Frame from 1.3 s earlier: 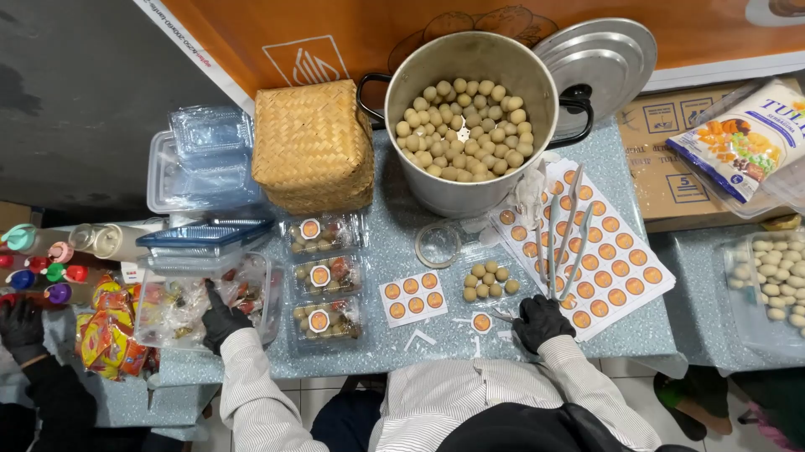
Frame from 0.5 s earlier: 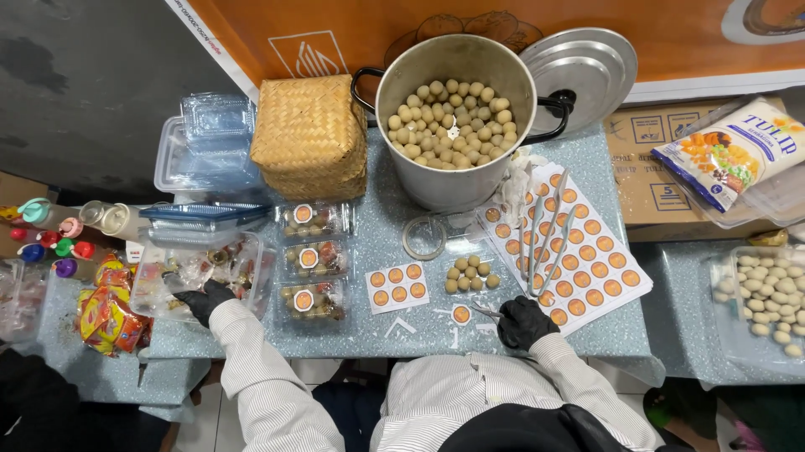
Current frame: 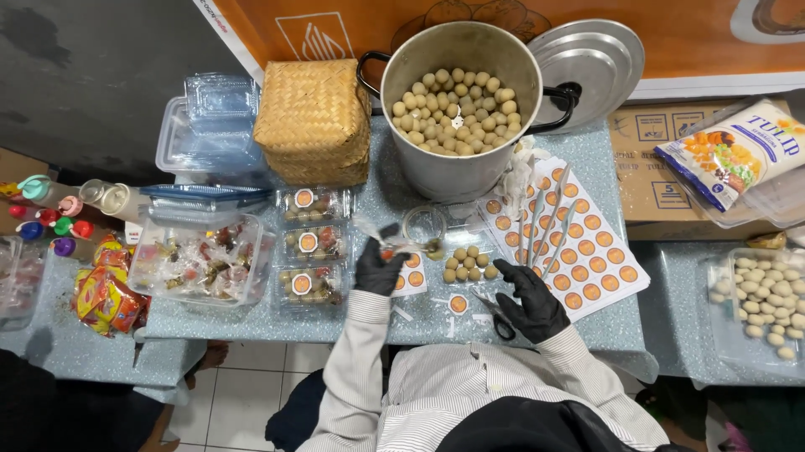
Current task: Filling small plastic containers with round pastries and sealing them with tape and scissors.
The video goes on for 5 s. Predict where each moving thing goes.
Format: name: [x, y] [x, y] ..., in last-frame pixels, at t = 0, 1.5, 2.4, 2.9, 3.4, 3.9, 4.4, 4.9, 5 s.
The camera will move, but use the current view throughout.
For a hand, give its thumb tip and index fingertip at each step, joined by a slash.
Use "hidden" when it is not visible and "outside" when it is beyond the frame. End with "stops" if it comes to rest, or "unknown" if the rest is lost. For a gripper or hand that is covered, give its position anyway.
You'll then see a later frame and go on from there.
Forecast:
small sauce packets: [387, 239] [483, 284] [471, 278] [473, 298] [493, 267] [498, 251] [496, 254] [494, 256] [492, 259]
left hand: [408, 255]/[394, 226] [469, 281]/[473, 270] [469, 282]/[467, 269] [476, 302]/[485, 285] [497, 283]/[492, 265] [490, 258]/[496, 236] stops
right hand: [497, 299]/[498, 261] [505, 269]/[494, 266] [492, 288]/[491, 281] [492, 295]/[479, 278] [513, 273]/[511, 264] [505, 257]/[502, 247] [501, 269]/[504, 247] [504, 262]/[496, 239] [502, 267]/[495, 241]

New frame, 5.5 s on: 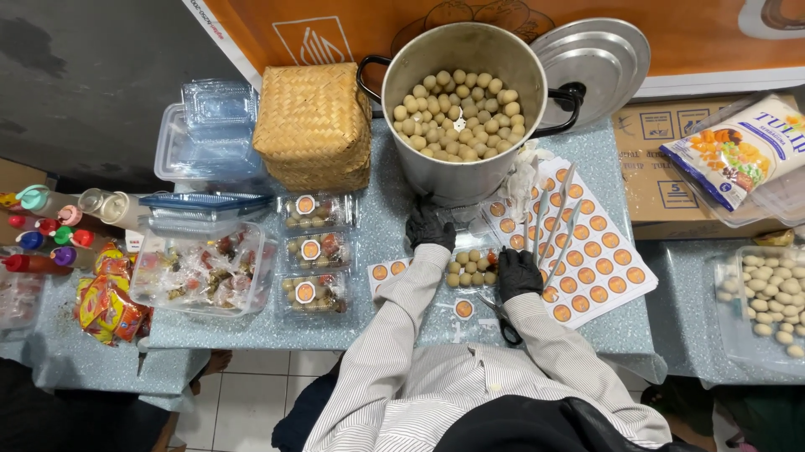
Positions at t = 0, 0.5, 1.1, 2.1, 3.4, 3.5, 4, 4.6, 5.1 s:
round orange sticker: [464, 308] [464, 308] [464, 308] [464, 308] [463, 310] [461, 307] [454, 311] [471, 295] [474, 285]
left hand: [450, 224]/[429, 191] [471, 254]/[465, 229] [463, 289]/[474, 257] [466, 296]/[480, 262] [463, 321]/[449, 292] [462, 320]/[449, 294] [458, 315]/[448, 308] [463, 295]/[462, 275] [468, 293]/[463, 287]
right hand: [508, 271]/[504, 253] [507, 270]/[507, 260] [517, 277]/[511, 252] [532, 264]/[538, 255] [539, 286]/[560, 260] [538, 285]/[560, 260] [536, 285]/[554, 257] [485, 295]/[479, 280] [487, 296]/[484, 282]

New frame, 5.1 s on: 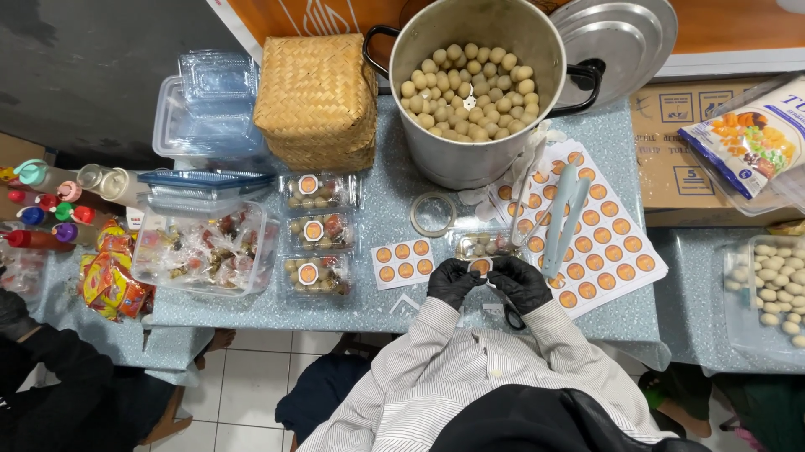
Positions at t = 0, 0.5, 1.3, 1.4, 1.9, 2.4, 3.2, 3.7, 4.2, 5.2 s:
roll of clear tape: [433, 213] [433, 213] [433, 213] [433, 213] [433, 213] [430, 217] [428, 224] [452, 241] [481, 272] [490, 298]
round orange sticker: [481, 267] [501, 244] [485, 246] stops
left hand: [474, 275]/[468, 269] [423, 267]/[413, 247] [420, 285]/[404, 245] [420, 285]/[405, 245] [425, 250]/[424, 216] [419, 235]/[421, 226] [430, 250]/[427, 234] [447, 259]/[444, 248] [438, 281]/[449, 265] [464, 303]/[467, 280]
right hand: [493, 279]/[490, 264] [508, 234]/[498, 233] [497, 247]/[489, 230] [496, 246]/[488, 229] [498, 247]/[489, 234] [494, 248]/[487, 230] [493, 254]/[487, 239] [489, 252]/[488, 240] [517, 282]/[515, 263] [518, 318]/[522, 291]

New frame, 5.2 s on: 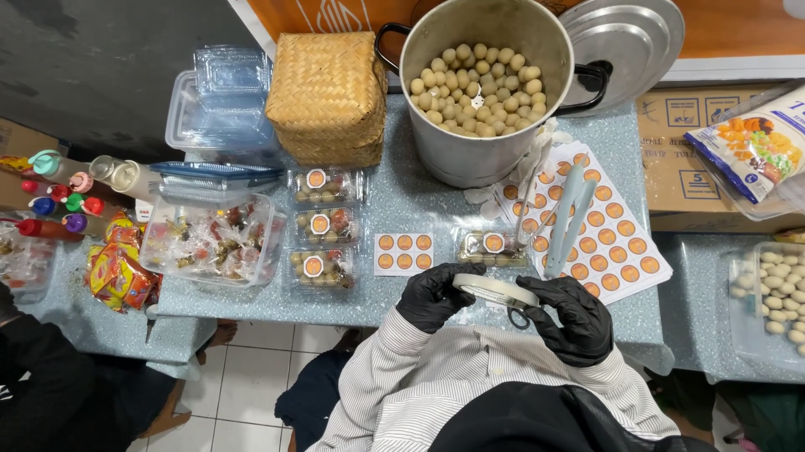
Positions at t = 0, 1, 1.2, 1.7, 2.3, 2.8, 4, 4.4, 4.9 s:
roll of clear tape: [496, 290] [498, 293] [493, 307] [492, 273] [490, 272] [488, 272] [496, 280] stops
left hand: [470, 295]/[473, 272] [451, 285]/[455, 265] [472, 299]/[479, 285] [498, 309]/[498, 291] [513, 321]/[503, 290] [515, 320]/[504, 287] [510, 298]/[512, 267] [498, 286]/[504, 269] [498, 287]/[501, 268]
right hand: [524, 307]/[529, 280] [529, 304]/[528, 277] [522, 308]/[516, 280] [547, 295]/[556, 286] [534, 309]/[534, 293] [529, 306]/[530, 291] [530, 279]/[517, 294] [510, 288]/[524, 269] [506, 284]/[511, 268]

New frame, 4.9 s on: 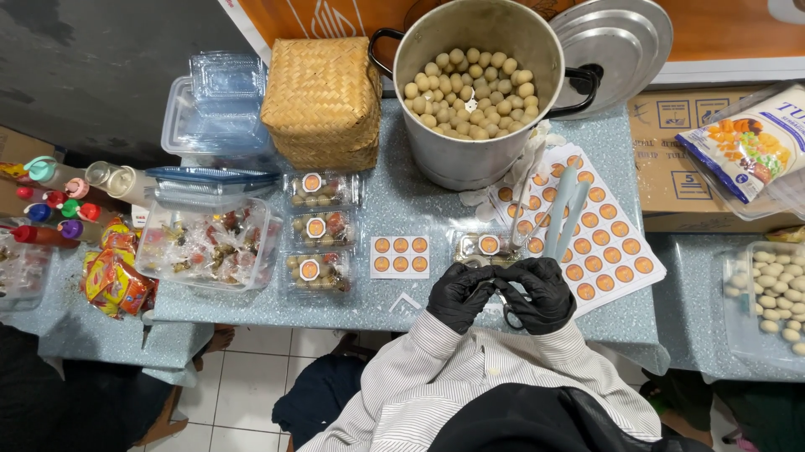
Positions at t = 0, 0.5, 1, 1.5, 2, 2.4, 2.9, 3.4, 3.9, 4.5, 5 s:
roll of clear tape: [488, 282] [487, 284] [473, 273] [483, 282] [491, 288] [494, 292] [471, 277] [463, 278] [465, 291] [453, 286] [472, 290]
left hand: [492, 288]/[495, 269] [496, 297]/[490, 279] [495, 294]/[477, 279] [505, 304]/[484, 278] [513, 317]/[503, 253] [507, 319]/[504, 264] [487, 297]/[478, 247] [479, 292]/[468, 247] [483, 310]/[470, 258] [476, 305]/[454, 248] [483, 319]/[479, 256]
right hand: [499, 285]/[504, 269] [516, 274]/[518, 264] [515, 286]/[515, 274] [511, 269]/[515, 262] [515, 263]/[514, 255] [529, 255]/[539, 233] [516, 312]/[524, 301] [521, 317]/[526, 300] [510, 317]/[512, 300] [528, 319]/[530, 299] [525, 320]/[533, 302]

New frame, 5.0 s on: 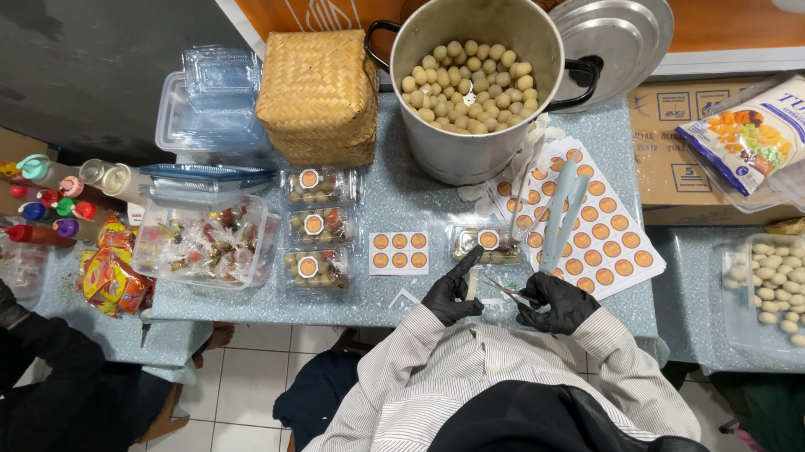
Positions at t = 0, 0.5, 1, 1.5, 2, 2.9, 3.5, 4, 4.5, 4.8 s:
roll of clear tape: [470, 285] [473, 292] [473, 296] [472, 291] [482, 295] [486, 295] [486, 296] [474, 294] [421, 268] [415, 271]
left hand: [481, 314]/[476, 251] [484, 318]/[489, 257] [477, 320]/[484, 257] [477, 318]/[476, 247] [488, 330]/[492, 252] [490, 324]/[499, 257] [491, 327]/[504, 261] [481, 322]/[494, 261] [454, 296]/[461, 248] [433, 295]/[448, 266]
right hand: [523, 314]/[531, 297] [523, 305]/[528, 299] [524, 307]/[535, 303] [526, 307]/[537, 300] [520, 285]/[506, 278] [504, 292]/[500, 289] [504, 291]/[498, 290] [511, 293]/[507, 293] [506, 277]/[505, 269] [492, 278]/[490, 274]

